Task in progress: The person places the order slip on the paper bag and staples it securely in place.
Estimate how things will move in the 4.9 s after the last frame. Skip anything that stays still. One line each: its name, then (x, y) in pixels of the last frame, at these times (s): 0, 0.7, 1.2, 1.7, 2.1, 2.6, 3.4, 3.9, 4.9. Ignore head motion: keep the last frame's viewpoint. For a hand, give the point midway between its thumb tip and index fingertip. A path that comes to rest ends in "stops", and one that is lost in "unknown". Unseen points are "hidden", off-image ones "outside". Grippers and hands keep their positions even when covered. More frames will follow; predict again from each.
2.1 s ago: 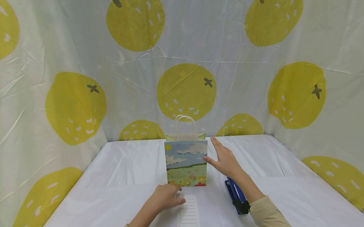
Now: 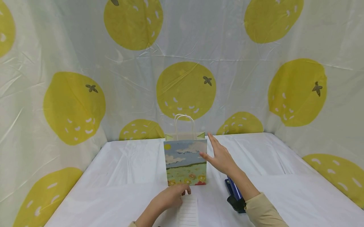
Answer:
white order slip: (188, 211) (186, 201) (185, 185) (185, 170) (185, 167) (185, 163) (184, 159) stops
left hand: (189, 200) (191, 182) (188, 169) (189, 161) (189, 155) (188, 150) (186, 145) stops

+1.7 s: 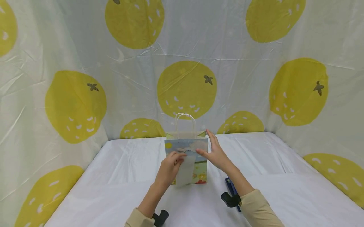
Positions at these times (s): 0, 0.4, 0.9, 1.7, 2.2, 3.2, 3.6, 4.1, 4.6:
white order slip: (185, 169) (185, 165) (186, 162) (185, 158) stops
left hand: (189, 159) (190, 154) (188, 149) (187, 144) (186, 142) (185, 142) (180, 138) (179, 135) (179, 135)
right hand: (205, 139) (205, 139) (203, 138) (201, 135) (198, 136) (198, 140) stops

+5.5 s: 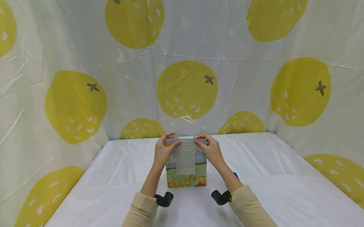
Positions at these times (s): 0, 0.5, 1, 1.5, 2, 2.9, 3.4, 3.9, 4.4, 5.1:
right hand: (199, 141) (199, 141) (200, 141) (204, 140) (208, 141) (218, 149) (224, 156) (229, 161) (234, 168) (239, 182)

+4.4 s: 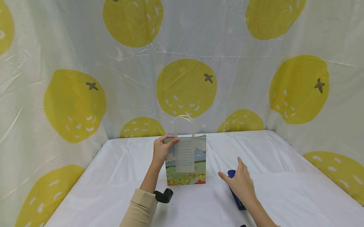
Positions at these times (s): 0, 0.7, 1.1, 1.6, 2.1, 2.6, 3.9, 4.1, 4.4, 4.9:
blue stapler: (235, 195) (235, 195) (236, 187) (235, 187) (233, 185) (225, 175) (222, 152) (221, 149) (223, 142) (225, 134)
right hand: (233, 166) (238, 179) (239, 185) (242, 190) (242, 189) (233, 176) (232, 151) (233, 149) (234, 142) (239, 132)

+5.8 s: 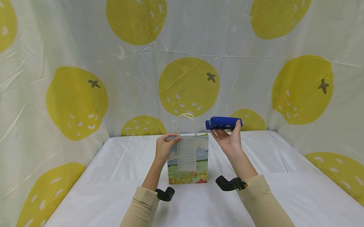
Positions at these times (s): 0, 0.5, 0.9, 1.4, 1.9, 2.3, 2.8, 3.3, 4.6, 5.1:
blue stapler: (224, 124) (219, 120) (214, 118) (203, 116) (198, 120) (195, 122) (190, 125) (186, 127) stops
left hand: (184, 137) (184, 137) (184, 137) (184, 137) (184, 137) (184, 137) (183, 137) (184, 137) (184, 138) (190, 143)
right hand: (239, 122) (225, 116) (218, 115) (206, 116) (200, 120) (198, 123) (192, 125) (188, 127) stops

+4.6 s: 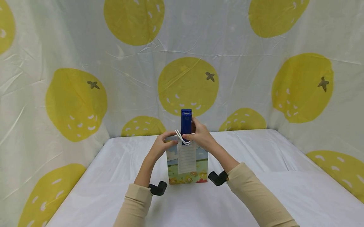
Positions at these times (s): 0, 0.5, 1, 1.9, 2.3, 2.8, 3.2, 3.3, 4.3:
blue stapler: (187, 127) (186, 127) (187, 127) (187, 127) (187, 127) (189, 124) (194, 120) (197, 118) (216, 118)
left hand: (183, 137) (189, 143) (189, 140) (189, 140) (191, 140) (190, 141) (190, 142) (189, 142) (183, 138)
right hand: (188, 128) (188, 128) (188, 132) (188, 136) (190, 136) (192, 133) (195, 129) (196, 127) (220, 117)

